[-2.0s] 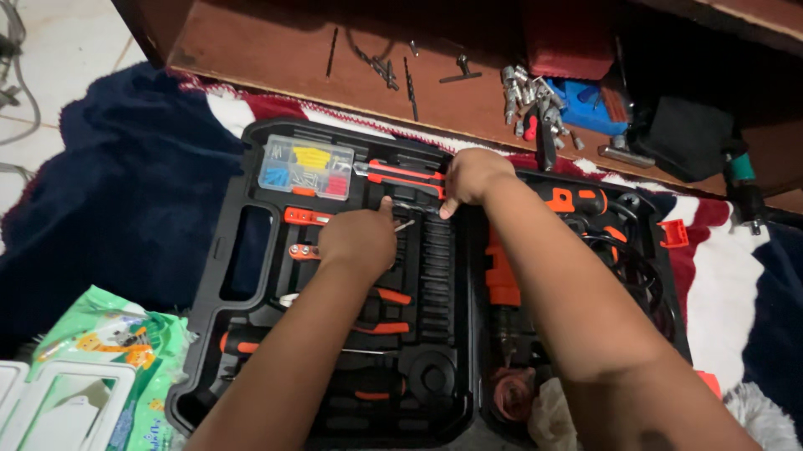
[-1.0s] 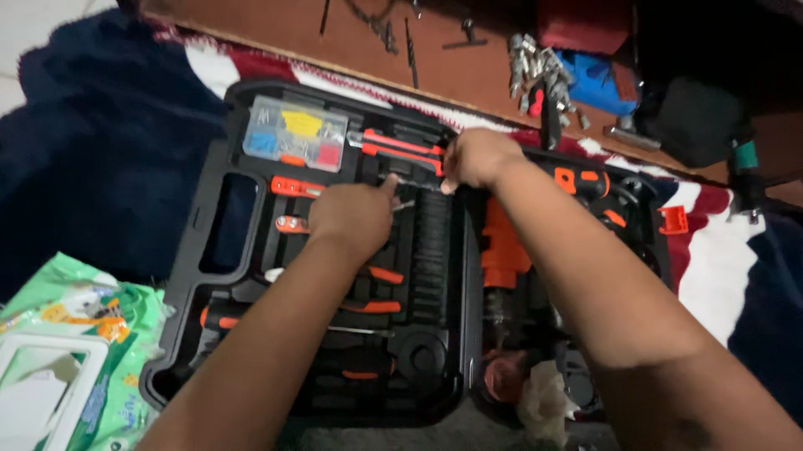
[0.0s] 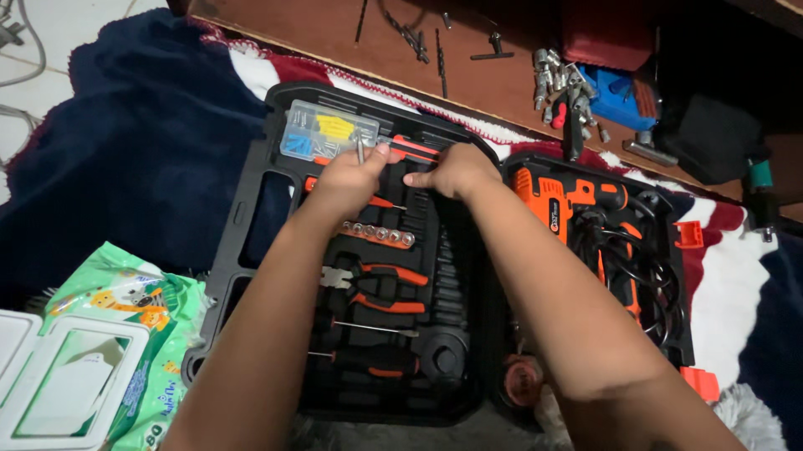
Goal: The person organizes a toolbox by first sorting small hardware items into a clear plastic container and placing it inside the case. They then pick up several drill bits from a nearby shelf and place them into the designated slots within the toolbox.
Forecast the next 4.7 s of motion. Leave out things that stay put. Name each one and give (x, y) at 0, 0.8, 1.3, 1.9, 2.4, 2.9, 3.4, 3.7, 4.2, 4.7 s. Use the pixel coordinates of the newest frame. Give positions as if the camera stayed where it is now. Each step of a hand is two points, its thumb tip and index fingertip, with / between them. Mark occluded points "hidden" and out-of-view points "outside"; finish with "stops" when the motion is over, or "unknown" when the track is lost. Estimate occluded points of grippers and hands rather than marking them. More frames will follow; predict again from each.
bunch of drill bits: (361, 153) (393, 185) (396, 184) (425, 181) (392, 176) (387, 168) (374, 156) (376, 155) (370, 168) (382, 181)
silver masonry drill bit: hidden (406, 175) (448, 134) (455, 203) (433, 200) (414, 139) hidden hidden hidden hidden
left hand: (387, 145)/(396, 162) (363, 132)/(397, 113) (370, 131)/(400, 112) (428, 191)/(411, 194) (368, 125)/(408, 117) (349, 113)/(395, 99) (338, 116)/(376, 102) (346, 118)/(380, 128) (350, 119)/(374, 107) (366, 128)/(386, 122)
right hand: (405, 186)/(443, 180) (446, 173)/(447, 179) (480, 194)/(477, 192) (484, 212)/(488, 204) (453, 218)/(462, 203) (426, 169)/(425, 172) (415, 197)/(419, 185) (393, 199)/(399, 193) (454, 70)/(461, 78) (406, 185)/(414, 183)

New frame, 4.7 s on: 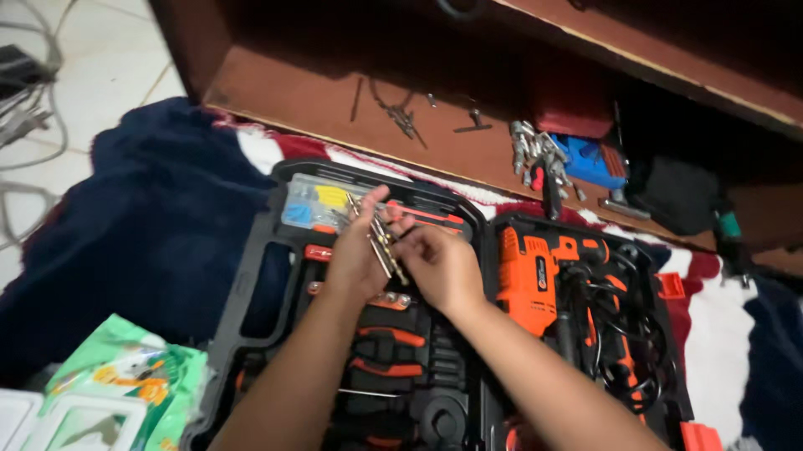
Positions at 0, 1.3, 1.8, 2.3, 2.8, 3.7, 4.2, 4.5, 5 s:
bunch of drill bits: (381, 248) (367, 243) (417, 264) (455, 294) (417, 439) (422, 294) (435, 291) stops
left hand: (364, 202)/(383, 194) (336, 203)/(355, 202) (394, 224)/(419, 223) (425, 234)/(457, 216) (397, 392)/(399, 366) (404, 289)/(408, 275) (427, 273)/(410, 288) (433, 280)/(412, 293) (433, 280)/(419, 287)
right hand: (403, 252)/(411, 249) (418, 122)/(424, 119) (493, 286)/(499, 276) (539, 355)/(537, 341) outside/(473, 447) (468, 266)/(464, 251) (457, 278)/(466, 258) (473, 279)/(475, 259) (471, 280)/(475, 260)

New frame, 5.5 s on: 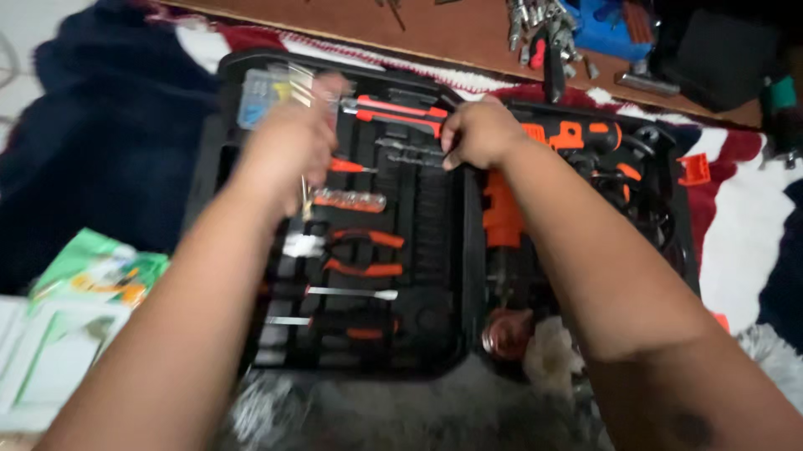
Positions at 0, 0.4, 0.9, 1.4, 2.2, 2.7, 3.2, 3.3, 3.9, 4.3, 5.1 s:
bunch of drill bits: (305, 144) (353, 296) (394, 327) (370, 290) (405, 197) (419, 206) (420, 209) (420, 205) (326, 270) (389, 384) (378, 348)
slim dark drill bit: hidden hidden (417, 302) (413, 264) (419, 172) (422, 177) (424, 181) (423, 182) (417, 190) stops
left hand: (330, 93)/(352, 103) (290, 231)/(325, 178) (331, 259)/(379, 198) (310, 225)/(356, 216) (398, 170)/(379, 198) (405, 185)/(387, 198) (405, 189)/(394, 213) (406, 183)/(396, 209) (270, 185)/(314, 153) (318, 326)/(372, 247) (308, 289)/(366, 294)
right hand: (452, 164)/(450, 141) (458, 255)/(456, 247) (447, 328)/(455, 312) (448, 295)/(446, 292) (445, 179)/(445, 173) (444, 187)/(449, 170) (445, 193)/(450, 174) (447, 191)/(451, 172) (450, 254)/(441, 256) (432, 400)/(418, 365) (412, 377)/(416, 352)

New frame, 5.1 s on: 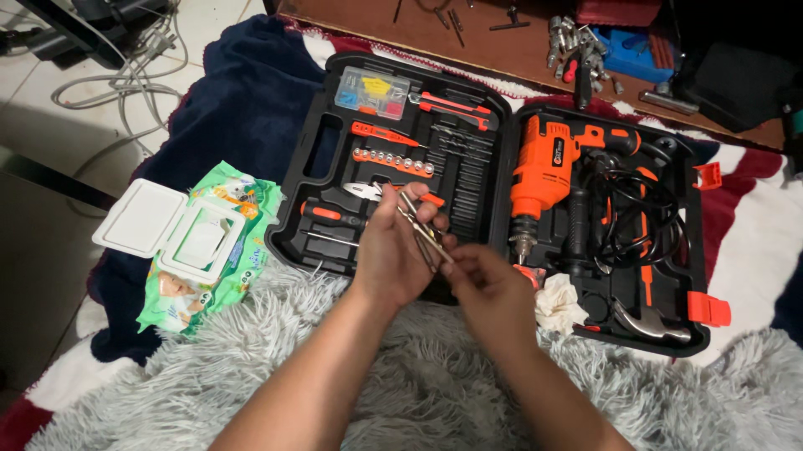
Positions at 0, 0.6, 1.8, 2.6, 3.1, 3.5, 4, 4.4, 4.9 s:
bunch of drill bits: (423, 236) (406, 251) (423, 297) (431, 151) (425, 137) (418, 133) (422, 130) (423, 125) (434, 99)
silver masonry drill bit: (429, 238) hidden (472, 234) (454, 177) (446, 149) (449, 160) (456, 164) (458, 154) (462, 122)
left hand: (381, 186)/(419, 192) (366, 201)/(403, 215) (465, 242)/(459, 249) (452, 173)/(438, 175) (423, 147)/(423, 145) (421, 151)/(416, 143) (428, 163)/(414, 144) (433, 148)/(425, 135) (467, 105)/(459, 110)
right hand: (445, 268)/(450, 256) (441, 268)/(440, 259) (494, 238)/(491, 235) (463, 183)/(462, 136) (469, 163)/(469, 153) (481, 170)/(481, 161) (487, 179)/(483, 164) (491, 167)/(489, 162) (467, 138)/(462, 130)

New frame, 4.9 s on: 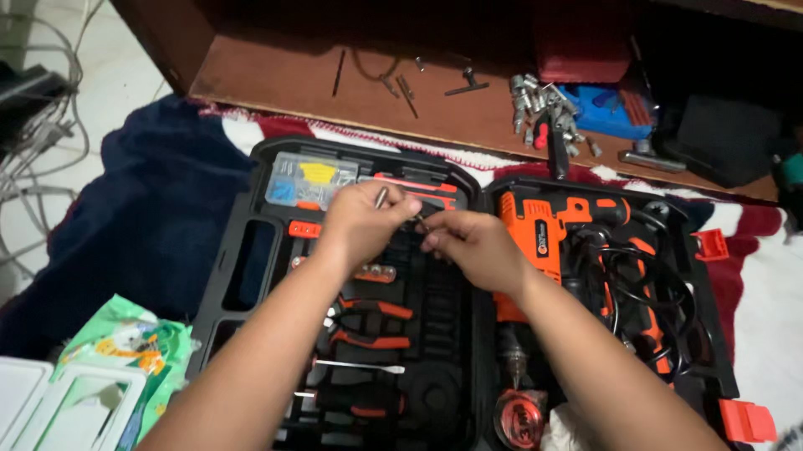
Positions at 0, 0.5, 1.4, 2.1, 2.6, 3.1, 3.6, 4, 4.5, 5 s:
bunch of drill bits: (381, 198) (383, 232) (387, 231) (379, 234) (378, 242) (375, 256) (387, 251) (386, 246) (385, 253) (396, 405)
silver masonry drill bit: (419, 220) (407, 256) (418, 262) (410, 262) (408, 262) (410, 276) stops
left hand: (422, 203)/(413, 207) (383, 248)/(379, 244) (380, 264)/(367, 234) (375, 261)/(371, 244) (373, 259)/(375, 245) (370, 271)/(369, 265) (377, 279)/(375, 260) (373, 285)/(363, 256) (384, 273)/(372, 250) (301, 360)/(384, 321)
right hand: (428, 240)/(420, 229) (439, 264)/(440, 242) (453, 268)/(454, 250) (440, 269)/(450, 254) (439, 265)/(442, 260) (444, 284)/(446, 278) (449, 288)/(444, 256) (451, 288)/(453, 256) (446, 284)/(442, 247) (467, 420)/(449, 411)

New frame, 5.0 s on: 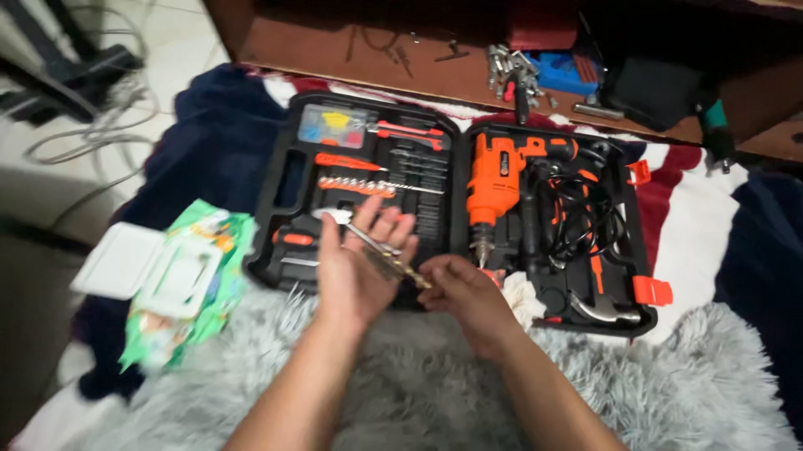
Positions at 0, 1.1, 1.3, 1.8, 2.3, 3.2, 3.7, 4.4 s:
bunch of drill bits: (388, 256) (398, 277) (386, 268) (328, 62) (329, 46) (334, 138) (338, 203) (331, 210)
thin metal twist drill bit: (404, 63) (404, 63) (404, 63) (404, 63) (408, 61) (422, 216) (400, 181) (403, 185)
left hand: (322, 218)/(379, 199) (382, 233)/(389, 241) (372, 198)/(382, 210) (333, 72)/(324, 76) (322, 58)/(321, 59) (416, 255)/(417, 258) (350, 200)/(347, 172) (389, 223)/(393, 184)
right hand: (438, 269)/(427, 269) (413, 291)/(410, 273) (442, 243)/(447, 229) (416, 91)/(424, 86) (422, 66)/(424, 73) (425, 244)/(424, 235) (419, 185)/(415, 183) (430, 196)/(436, 186)

